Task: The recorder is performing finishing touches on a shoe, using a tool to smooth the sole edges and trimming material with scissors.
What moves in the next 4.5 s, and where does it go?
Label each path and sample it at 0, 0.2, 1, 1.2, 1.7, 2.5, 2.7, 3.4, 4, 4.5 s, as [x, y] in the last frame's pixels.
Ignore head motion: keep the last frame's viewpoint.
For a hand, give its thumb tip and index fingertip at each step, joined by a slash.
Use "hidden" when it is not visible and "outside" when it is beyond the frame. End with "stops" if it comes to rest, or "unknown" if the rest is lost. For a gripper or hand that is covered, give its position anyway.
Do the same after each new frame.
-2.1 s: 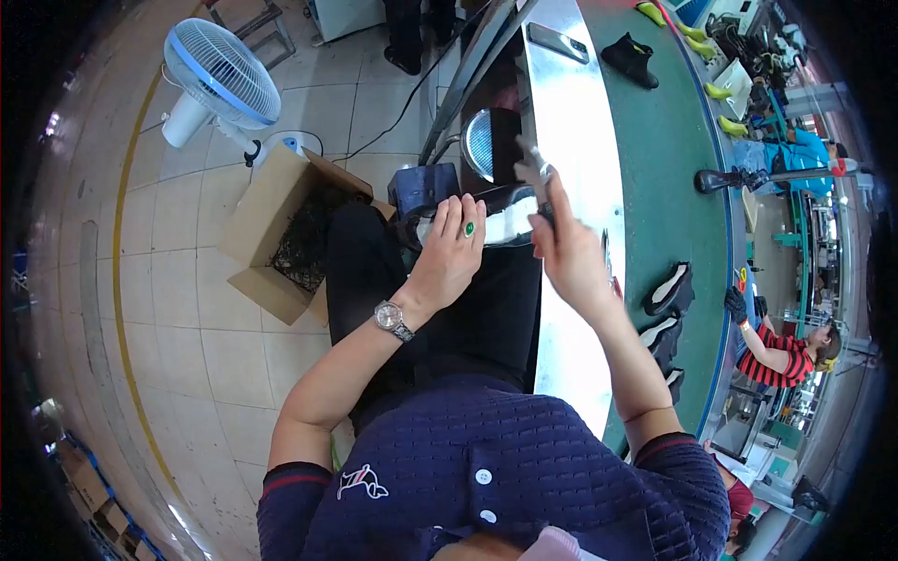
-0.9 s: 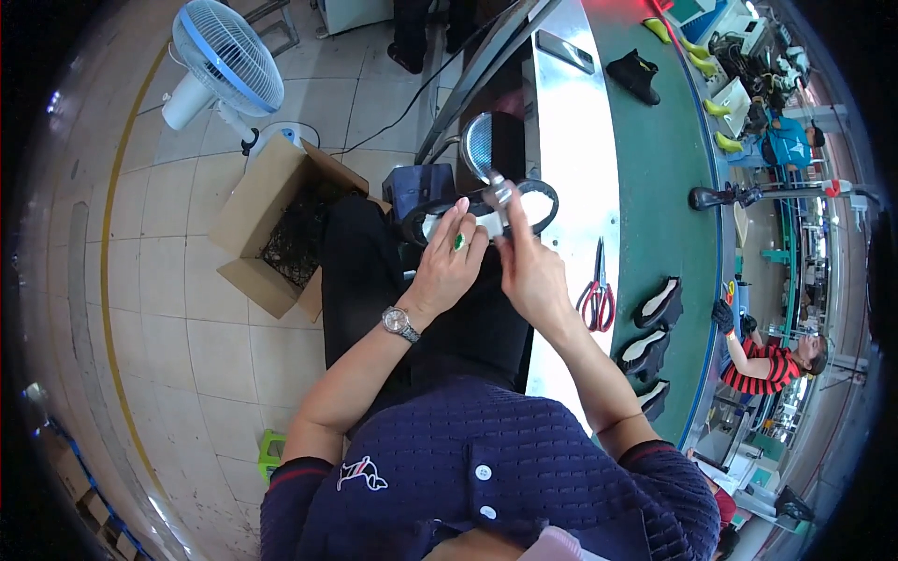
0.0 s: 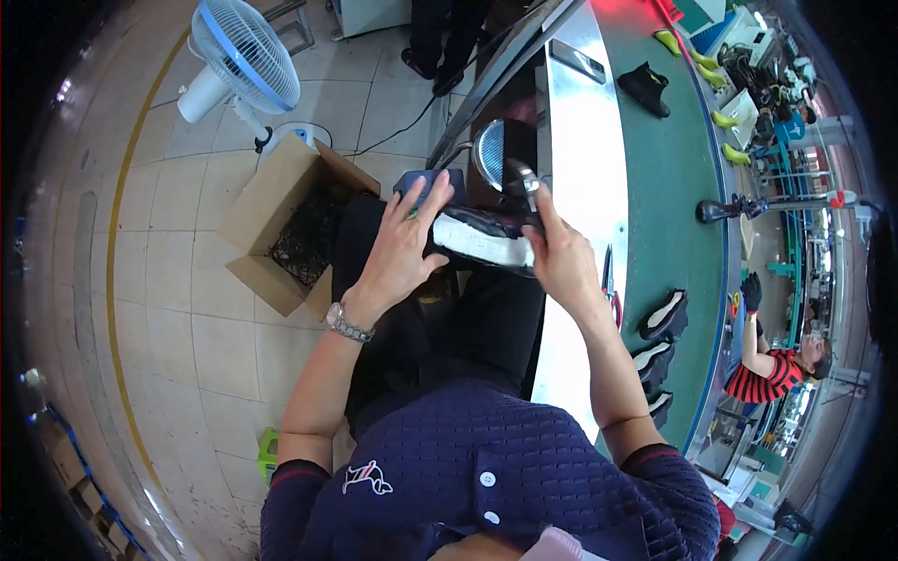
black ankle boot with white insole: [480, 237] [458, 277] [441, 280] [439, 281] [441, 286] [438, 287] [437, 283] stops
green-handled lasting pliers: [530, 199] [521, 266] [447, 306] [450, 309] [419, 240] [424, 258] [428, 267] [407, 308] [402, 375] [425, 316]
left hand: [446, 263]/[441, 178] [459, 317]/[413, 242] [420, 308]/[409, 276] [410, 264]/[425, 242] [440, 268]/[431, 233] [439, 282]/[423, 236] [431, 288]/[420, 244] [438, 335]/[414, 263] [442, 355]/[415, 258] [434, 357]/[416, 267]
right hand: [531, 235]/[538, 188] [520, 292]/[523, 251] [481, 328]/[440, 285] [481, 332]/[443, 288] [455, 251]/[413, 206] [459, 275]/[423, 235] [473, 285]/[427, 244] [455, 319]/[407, 282] [469, 363]/[395, 361] [466, 324]/[419, 289]

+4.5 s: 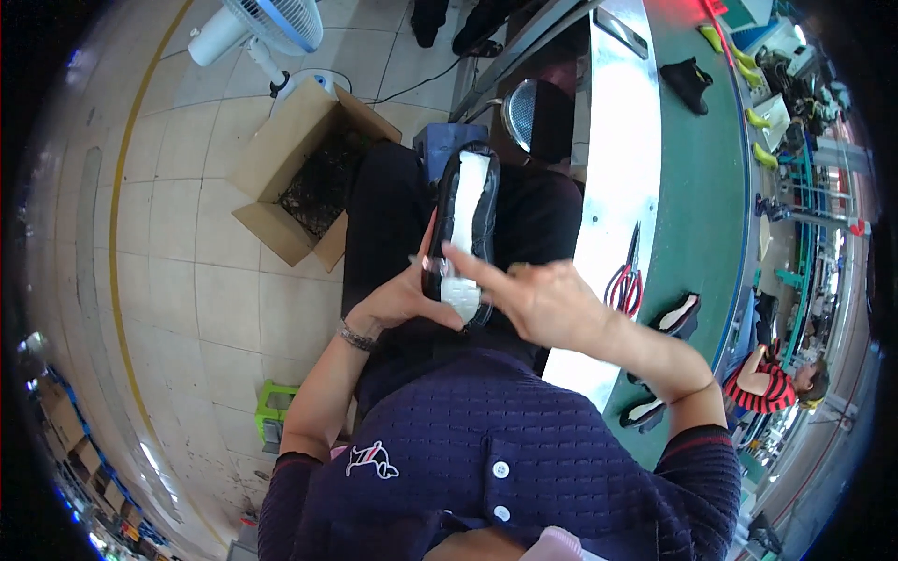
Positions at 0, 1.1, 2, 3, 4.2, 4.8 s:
black ankle boot with white insole: [463, 234] [484, 272] [486, 271] [541, 239] hidden hidden
black ankle boot with white insole: [686, 84] [686, 84] [686, 84] [686, 84] [694, 95] [686, 121]
green-handled lasting pliers: [457, 275] [528, 334] [518, 334] [583, 321] stops
left hand: [456, 319]/[442, 220] [462, 332]/[460, 211] [476, 223]/[484, 223] [565, 158]/[609, 210] [380, 149]/[366, 145] [403, 138]/[390, 127]
right hand: [497, 287]/[451, 244] [527, 320]/[512, 337] [508, 334]/[515, 355] [550, 319]/[563, 272] [669, 87]/[685, 87] [714, 124]/[715, 125]

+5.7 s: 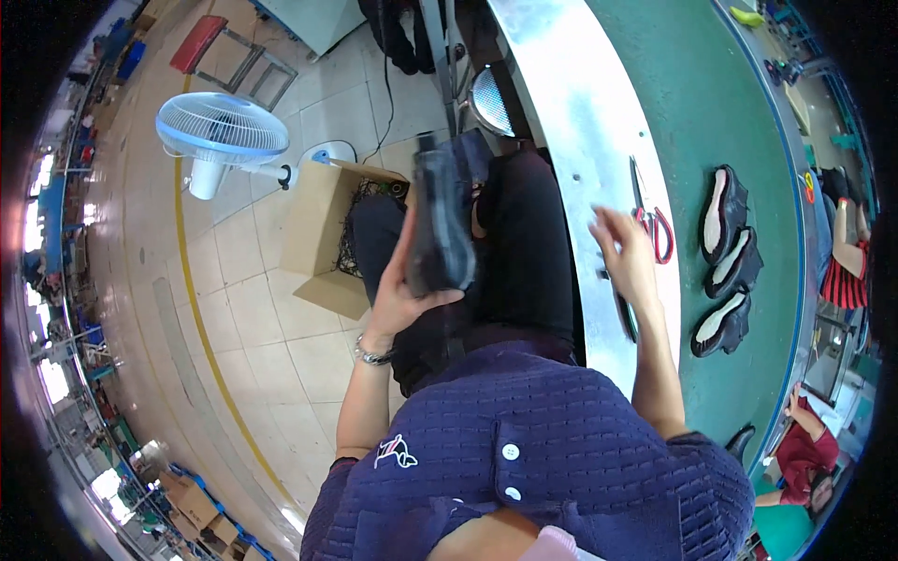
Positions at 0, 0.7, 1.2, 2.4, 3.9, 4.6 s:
black ankle boot with white insole: [442, 222] [409, 258] [372, 258] [397, 251] [429, 259] [428, 247]
green-handled lasting pliers: [619, 295] [579, 257] [451, 210] [421, 180] [585, 167] [586, 165]
red-handled scissors: [648, 220] [648, 220] [648, 220] [648, 220] [648, 220] [587, 213]
left hand: [461, 301]/[413, 208] [424, 227]/[420, 211] [403, 192]/[398, 176] [405, 211]/[410, 189] [393, 214]/[415, 181] [399, 225]/[363, 189]
right hand: [595, 229]/[600, 211] [575, 263]/[569, 240] [451, 220]/[451, 183] [446, 200]/[419, 150] [577, 188]/[599, 158] [588, 239]/[584, 232]

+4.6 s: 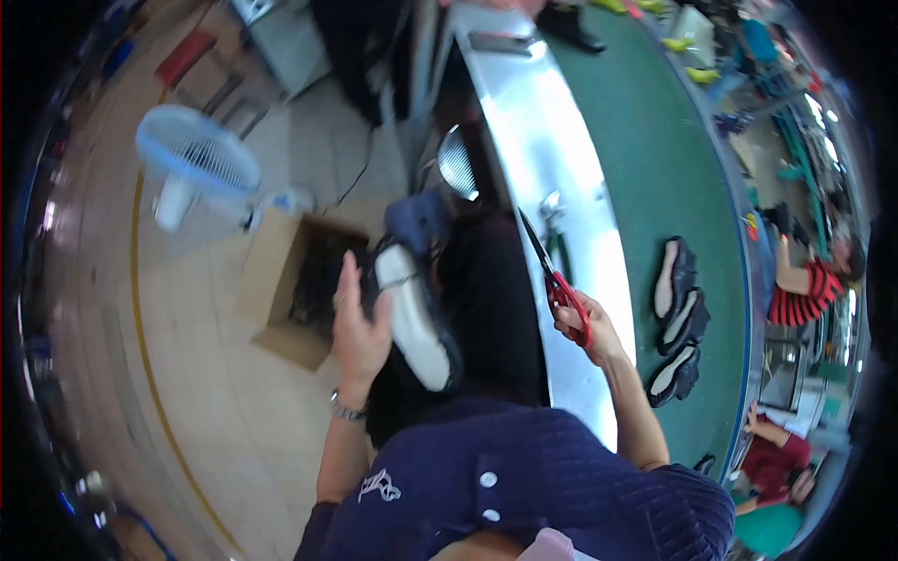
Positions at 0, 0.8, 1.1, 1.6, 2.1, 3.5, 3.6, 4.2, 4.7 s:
black ankle boot with white insole: [414, 317] [417, 307] [424, 316] [421, 306] [430, 303] [456, 230] [455, 230] [449, 224] [446, 226]
green-handled lasting pliers: [556, 236] [556, 236] [556, 236] [556, 236] [544, 226] [499, 228] [498, 229] [504, 170] [492, 182]
red-handled scissors: [558, 285] [474, 347] [540, 329] [596, 315] [593, 322] stops
thin black band: [398, 282] [397, 279] [341, 278] [256, 276] hidden hidden hidden hidden hidden
left hand: [384, 294]/[351, 255] [404, 305]/[349, 277] [412, 278]/[408, 277] [246, 287]/[238, 276] [451, 300]/[458, 267] [465, 258]/[454, 203] [465, 259]/[455, 205] [463, 249]/[456, 208] [461, 247]/[453, 206]
right hand: [558, 308]/[552, 300] [470, 362]/[488, 380] [531, 342]/[541, 340] [590, 323]/[606, 311] [529, 249]/[553, 231] [503, 256]/[500, 216] [504, 256]/[503, 216] [503, 202]/[502, 161] [497, 215]/[492, 175]

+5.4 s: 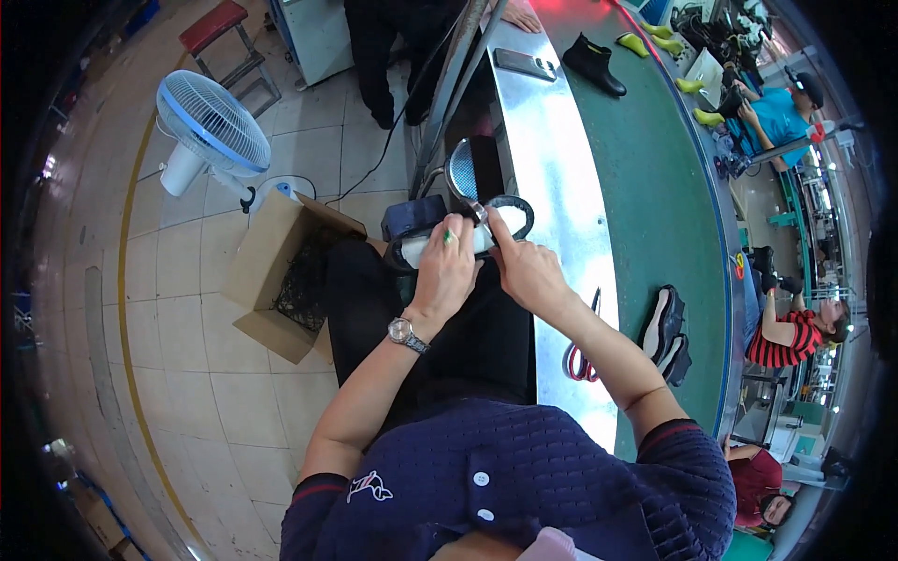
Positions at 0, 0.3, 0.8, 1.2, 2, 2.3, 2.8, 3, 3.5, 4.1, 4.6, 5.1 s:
black ankle boot with white insole: [464, 236] [462, 239] [460, 233] [455, 236] [441, 294] [404, 304] [424, 308] [426, 308] [421, 313] [422, 313] [423, 308] [424, 307]
green-handled lasting pliers: [485, 226] [487, 214] [468, 231] [450, 228] [506, 274] [444, 313] [434, 330] [434, 331] [411, 254] [399, 296] [401, 305] [409, 325]
left hand: [474, 263]/[468, 219] [446, 265]/[450, 220] [448, 260]/[447, 232] [427, 274]/[415, 225] [440, 322]/[384, 265] [373, 308]/[365, 300] [388, 315]/[395, 290] [397, 287]/[406, 264] [408, 295]/[399, 261] [415, 320]/[397, 271] [404, 324]/[391, 291] [399, 336]/[389, 300]
right hand: [500, 250]/[495, 204] [500, 241]/[494, 188] [482, 252]/[472, 200] [460, 251]/[462, 200] [505, 293]/[502, 257] [460, 337]/[435, 292] [455, 352]/[414, 314] [458, 349]/[419, 311] [444, 280]/[400, 241] [434, 313]/[389, 275] [439, 323]/[389, 288] [441, 339]/[394, 305]

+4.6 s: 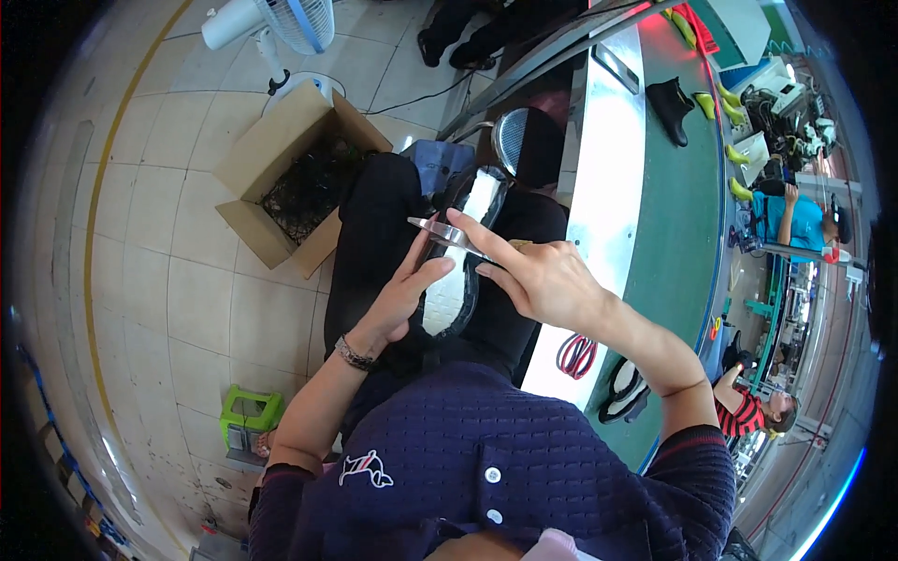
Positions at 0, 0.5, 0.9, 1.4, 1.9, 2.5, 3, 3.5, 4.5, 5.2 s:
black ankle boot with white insole: [462, 252] [464, 252] [463, 245] [465, 243] [462, 250] [461, 260] [476, 242] [472, 293] [475, 297] [521, 243]
green-handled lasting pliers: [462, 241] [463, 266] [447, 313] [458, 310] [472, 284] [519, 195] [580, 258] [518, 345] [560, 315] [622, 308]
left hand: [449, 263]/[435, 223] [438, 273]/[430, 231] [459, 324]/[432, 228] [457, 334]/[431, 241] [460, 342]/[433, 246] [478, 251]/[459, 207] [471, 306]/[454, 201] [491, 276]/[477, 255] [503, 284]/[470, 215] [523, 162]/[553, 136]
right hand: [492, 275]/[462, 218] [489, 292]/[461, 238] [488, 324]/[442, 288] [491, 330]/[442, 297] [490, 308]/[457, 265] [509, 226]/[494, 167] [566, 264]/[546, 255] [505, 336]/[496, 356] [548, 306]/[548, 322] [530, 317]/[549, 266]

